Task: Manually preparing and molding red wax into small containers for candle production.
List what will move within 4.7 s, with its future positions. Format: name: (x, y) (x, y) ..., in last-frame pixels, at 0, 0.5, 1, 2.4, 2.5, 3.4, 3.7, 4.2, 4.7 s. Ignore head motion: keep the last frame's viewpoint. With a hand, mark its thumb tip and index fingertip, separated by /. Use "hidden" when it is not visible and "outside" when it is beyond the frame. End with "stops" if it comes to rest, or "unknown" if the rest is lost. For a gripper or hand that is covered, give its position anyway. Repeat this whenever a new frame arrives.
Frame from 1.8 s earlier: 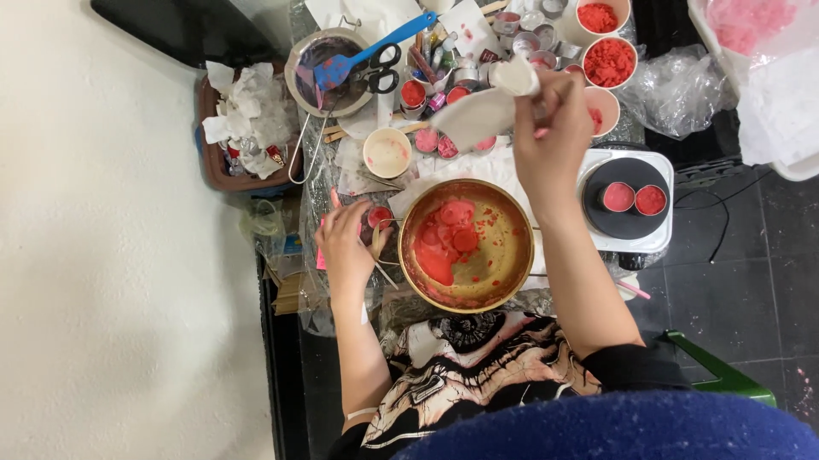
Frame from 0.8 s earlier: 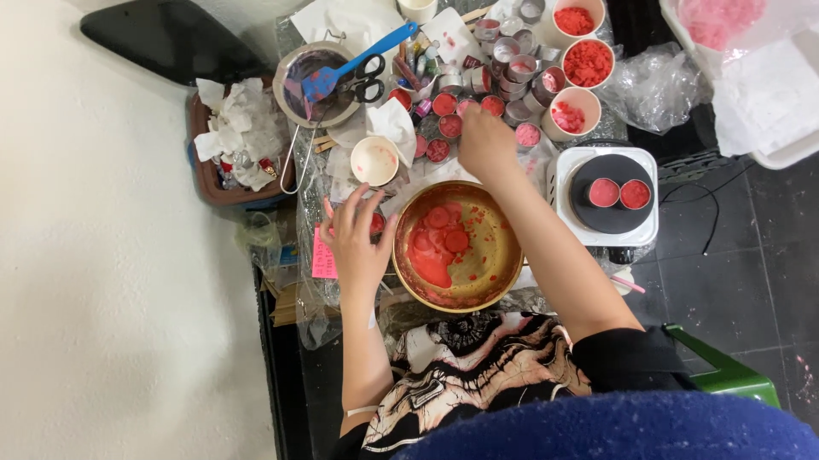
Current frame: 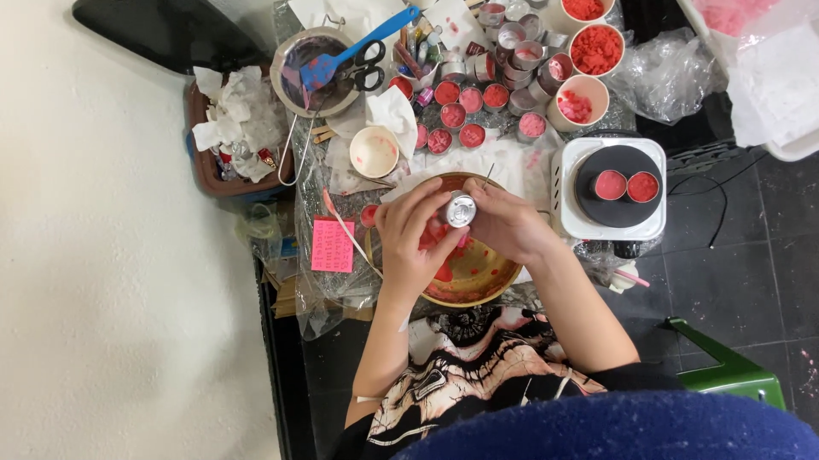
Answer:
small metal tealight tin with pink wax: (459, 211) (447, 214) (453, 226) (459, 228) (461, 229) (439, 225) stops
thin metal pin: (490, 172) (484, 194) (479, 215) hidden hidden hidden (470, 236) (483, 231) hidden
left hand: (466, 228)/(445, 197) (459, 230)/(438, 195) (455, 239)/(447, 192) (466, 243)/(460, 204) (467, 244)/(461, 205) (416, 226)/(438, 190) (410, 224)/(445, 200) (419, 231)/(439, 207) (428, 236)/(431, 206)
right hand: (477, 188)/(470, 196) (487, 207)/(484, 198) (483, 219)/(486, 211) (487, 237)/(485, 229) (487, 236)/(485, 229) (496, 221)/(489, 202) (486, 240)/(480, 229) (483, 235)/(487, 225) (482, 242)/(477, 233)

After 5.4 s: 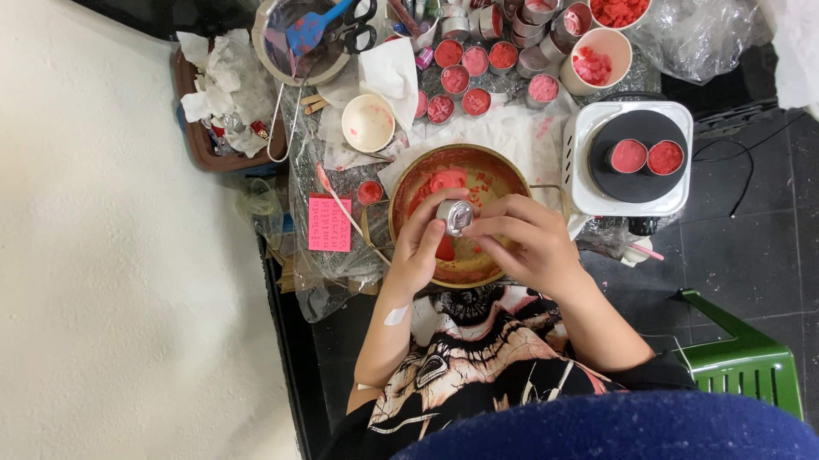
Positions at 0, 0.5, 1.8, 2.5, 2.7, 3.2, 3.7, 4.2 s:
small metal tealight tin with pink wax: (456, 217) (350, 194) (343, 179) (442, 201) (445, 201) (450, 205) (447, 208) (443, 209)
left hand: (441, 220)/(462, 194) (371, 199)/(346, 173) (362, 189)/(337, 166) (455, 221)/(434, 182) (453, 219)/(439, 181) (459, 222)/(451, 185) (454, 222)/(451, 191) (452, 223)/(449, 192)
right hand: (477, 238)/(472, 228) (486, 211)/(479, 197) (478, 214)/(474, 198) (484, 218)/(482, 209) (482, 224)/(479, 215) (479, 225)/(473, 215) (475, 230)/(470, 218) (472, 224)/(468, 215)

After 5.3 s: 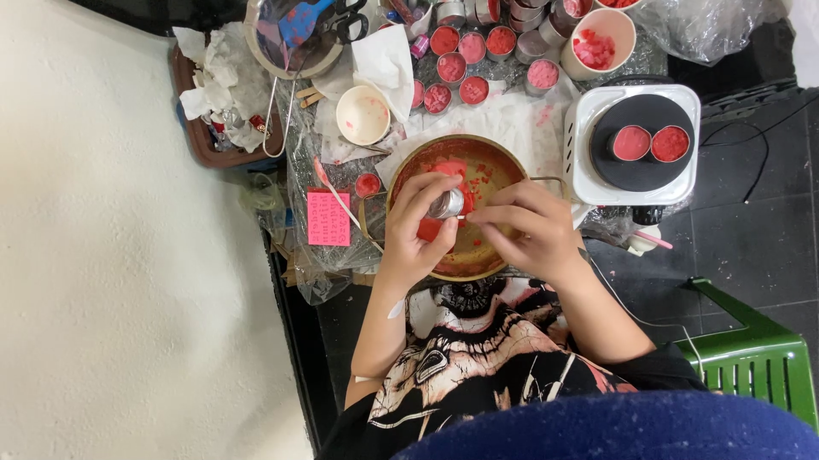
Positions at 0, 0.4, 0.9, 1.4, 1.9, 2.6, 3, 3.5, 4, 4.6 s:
small metal tealight tin with pink wax: (445, 203) (448, 206) (449, 207) (450, 208) (455, 212) (455, 211) (452, 209) (455, 212) (468, 199) (454, 202)
thin metal pin: (465, 217) (474, 205) (467, 220) hidden hidden hidden hidden (498, 211) (509, 214) (494, 216)
left hand: (453, 217)/(455, 180) (455, 220)/(459, 185) (455, 221)/(459, 183) (455, 223)/(461, 185) (458, 228)/(466, 190) (460, 229)/(448, 171) (458, 226)/(427, 174) (462, 226)/(435, 172) (437, 203)/(429, 174) (445, 212)/(454, 175)
right hand: (483, 223)/(477, 213) (488, 213)/(483, 203) (485, 226)/(475, 215) (486, 227)/(477, 217) (486, 225)/(478, 213) (509, 202)/(497, 188) (499, 203)/(491, 191) (477, 217)/(481, 196) (486, 212)/(489, 186) (479, 223)/(486, 196)

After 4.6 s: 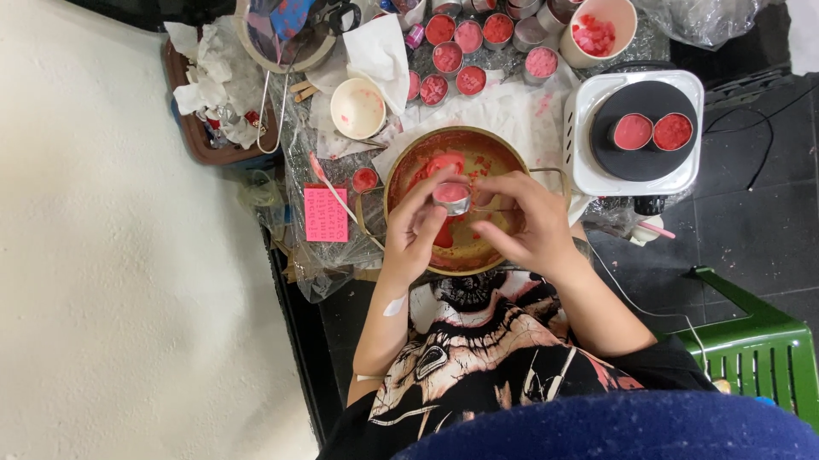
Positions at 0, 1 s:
thin metal pin: (493, 211) (472, 225)
right hand: (478, 218)/(484, 191) (478, 226)/(479, 218)

